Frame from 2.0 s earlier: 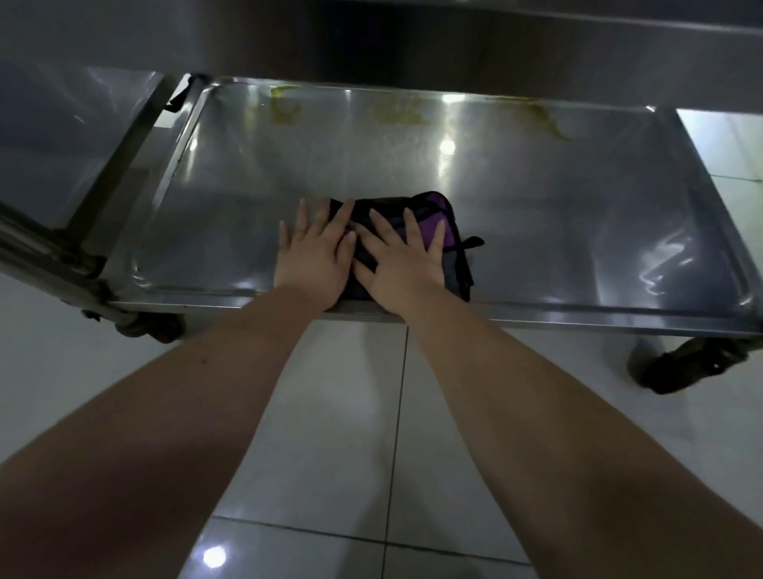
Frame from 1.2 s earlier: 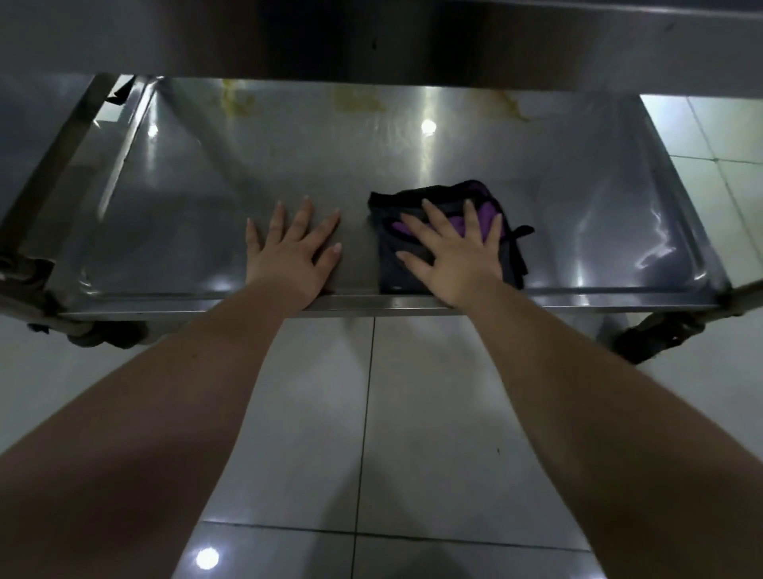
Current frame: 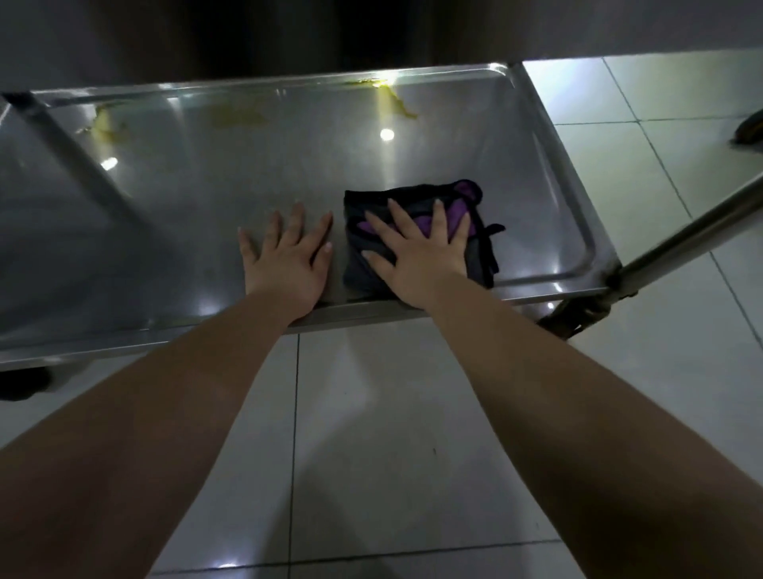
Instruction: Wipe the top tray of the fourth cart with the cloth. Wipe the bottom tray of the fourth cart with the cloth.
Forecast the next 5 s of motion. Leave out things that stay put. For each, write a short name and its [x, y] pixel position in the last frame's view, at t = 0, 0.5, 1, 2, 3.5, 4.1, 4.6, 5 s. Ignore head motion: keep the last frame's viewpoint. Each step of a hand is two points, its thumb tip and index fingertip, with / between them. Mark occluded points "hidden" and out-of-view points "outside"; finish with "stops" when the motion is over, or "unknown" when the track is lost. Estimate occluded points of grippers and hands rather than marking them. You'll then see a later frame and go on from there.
dark grey and purple cloth: [417, 238] [449, 248] [402, 253] [400, 238] hidden hidden hidden hidden
left hand: [327, 243]/[327, 210] [319, 253]/[321, 221] [346, 241]/[338, 218] [348, 202]/[338, 191] unknown
right hand: [363, 251]/[369, 212] [395, 260]/[404, 219] [428, 257]/[433, 222] [443, 211]/[438, 183] unknown

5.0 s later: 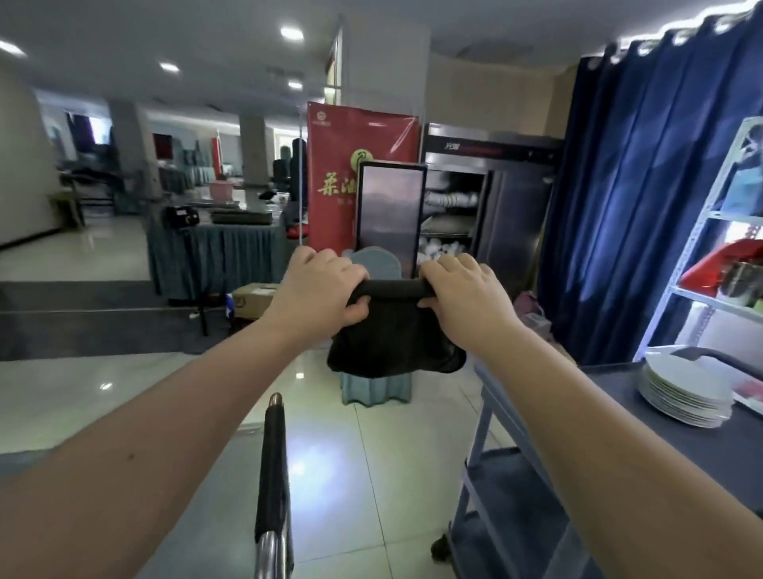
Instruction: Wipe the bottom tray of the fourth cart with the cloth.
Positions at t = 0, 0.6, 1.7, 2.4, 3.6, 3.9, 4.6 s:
dark grey and purple cloth: [395, 328] [394, 258] [235, 213] [83, 208] outside [38, 300] [130, 461]
left hand: [365, 296]/[357, 288] [375, 240]/[367, 235] [220, 198]/[213, 197] [68, 192]/[51, 190] outside [45, 290]/[43, 296] [140, 462]/[141, 471]
right hand: [420, 294]/[426, 279] [409, 237]/[407, 228] [246, 195]/[241, 192] [79, 189]/[75, 186] outside outside [104, 464]/[103, 469]

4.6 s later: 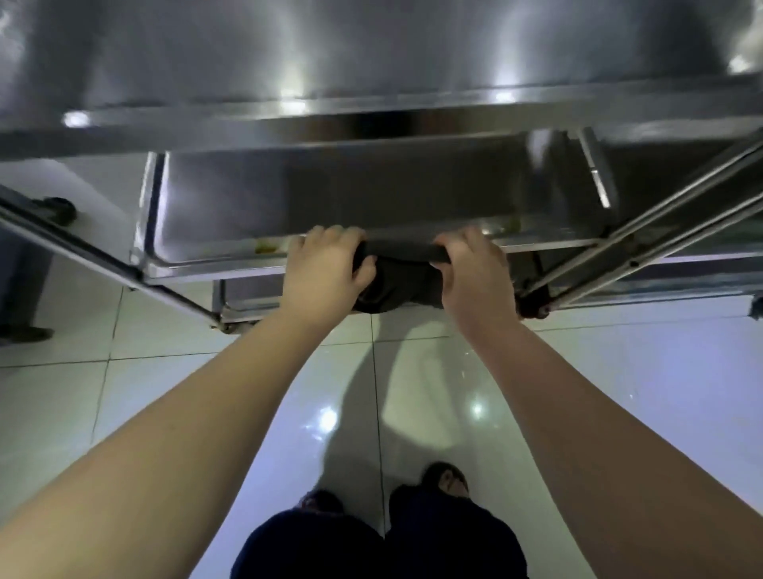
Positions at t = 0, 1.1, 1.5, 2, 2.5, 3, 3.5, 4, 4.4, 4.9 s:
dark grey and purple cloth: [401, 277] [419, 213] [435, 210] [468, 209] [509, 208] [551, 202] [557, 210] [492, 155] [506, 211] [538, 171]
left hand: [367, 255]/[358, 241] [358, 185]/[360, 161] [389, 194]/[388, 168] [394, 192]/[393, 167] [422, 184]/[419, 163] [449, 188]/[452, 165] stops
right hand: [445, 261]/[438, 246] [389, 211]/[391, 182] [403, 205]/[402, 176] [436, 206]/[438, 175] [475, 203]/[480, 174] [518, 193]/[524, 166] [526, 206]/[530, 177] [461, 149]/[468, 124] [479, 210]/[477, 180] [510, 161]/[512, 136]

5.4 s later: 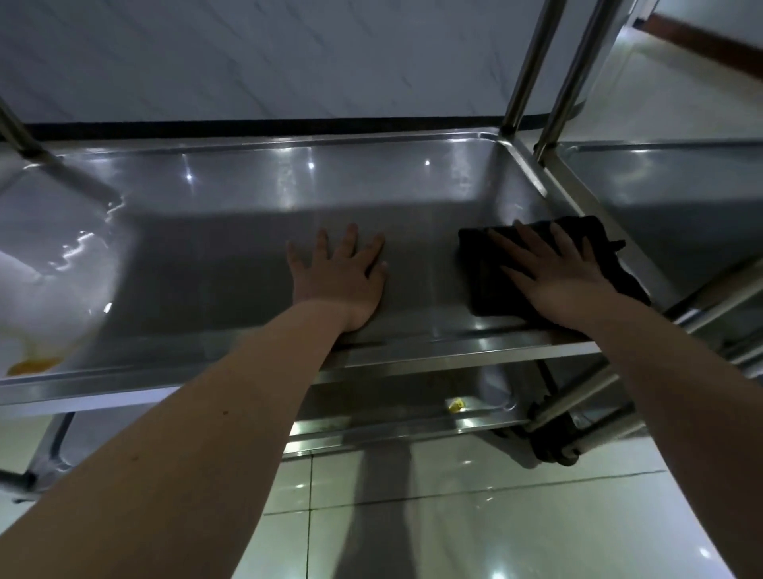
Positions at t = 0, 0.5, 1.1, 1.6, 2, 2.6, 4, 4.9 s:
dark grey and purple cloth: [545, 269] [466, 292] [308, 302] [271, 302] [212, 246] [57, 337] [55, 260] [53, 253]
left hand: [382, 259]/[380, 228] [319, 250]/[324, 219] [219, 248]/[233, 221] [320, 296]/[296, 247] [265, 241]/[247, 201] [118, 335]/[115, 271] [102, 256]/[96, 212] [107, 246]/[87, 209]
right hand: [503, 268]/[492, 231] [418, 286]/[415, 245] [247, 295]/[261, 250] [347, 267]/[353, 232] [311, 297]/[321, 258] [195, 264]/[203, 237] [137, 290]/[165, 249] [138, 284]/[166, 244]

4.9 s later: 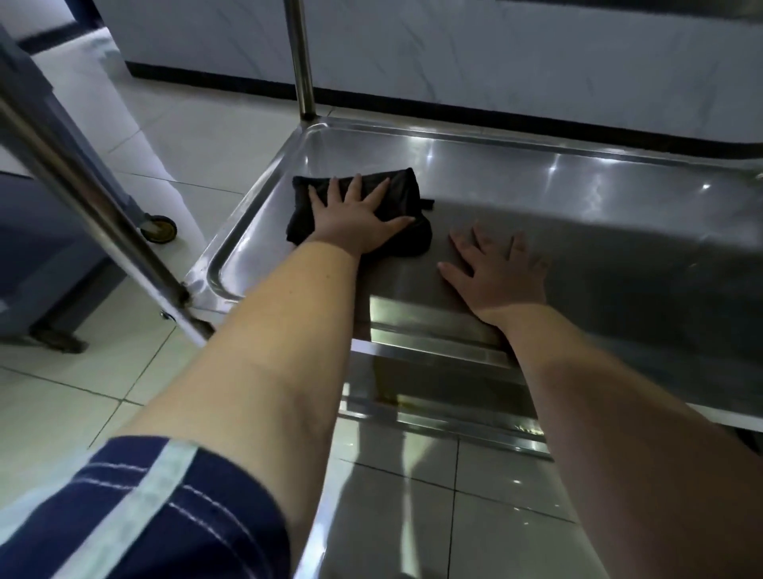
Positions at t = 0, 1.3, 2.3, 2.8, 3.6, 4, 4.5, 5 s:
dark grey and purple cloth: [359, 215] [309, 211] [449, 292] [442, 300] [557, 319] [419, 287] [631, 326] [685, 328]
left hand: [411, 220]/[385, 182] [358, 218]/[339, 177] [509, 317]/[485, 250] [513, 329]/[480, 255] [648, 356]/[599, 276] [496, 306]/[446, 243] [640, 294]/[638, 241] [565, 283]/[563, 246]
right hand: [442, 262]/[456, 229] [376, 266]/[390, 226] [535, 280]/[544, 246] [532, 278]/[539, 246] [635, 296]/[638, 264] [631, 298]/[636, 265] [700, 258]/[700, 226] [630, 307]/[628, 269]

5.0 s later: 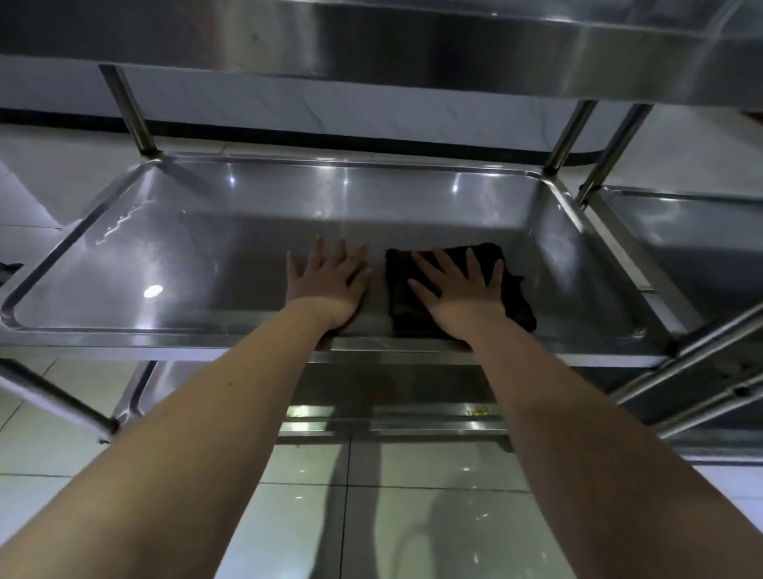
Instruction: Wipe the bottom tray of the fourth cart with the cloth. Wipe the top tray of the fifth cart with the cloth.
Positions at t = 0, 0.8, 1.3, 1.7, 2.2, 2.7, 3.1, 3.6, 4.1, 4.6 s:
dark grey and purple cloth: [455, 293] [574, 301] [463, 310] [538, 324] [437, 331] [481, 340] [493, 503] [461, 498] [479, 425] [477, 403]
left hand: [363, 270]/[363, 240] [367, 275]/[365, 249] [362, 278]/[362, 252] [363, 287]/[365, 261] [417, 286]/[416, 262] [446, 313]/[449, 288] [464, 464]/[466, 441] [436, 476]/[443, 464] [418, 401]/[417, 379] [421, 379]/[421, 357]
right hand: [412, 281]/[415, 252] [527, 290]/[533, 260] [423, 308]/[424, 273] [487, 306]/[498, 275] [446, 302]/[445, 277] [512, 319]/[514, 304] [518, 478]/[518, 464] [481, 490]/[481, 481] [460, 418]/[471, 387] [443, 397]/[451, 369]

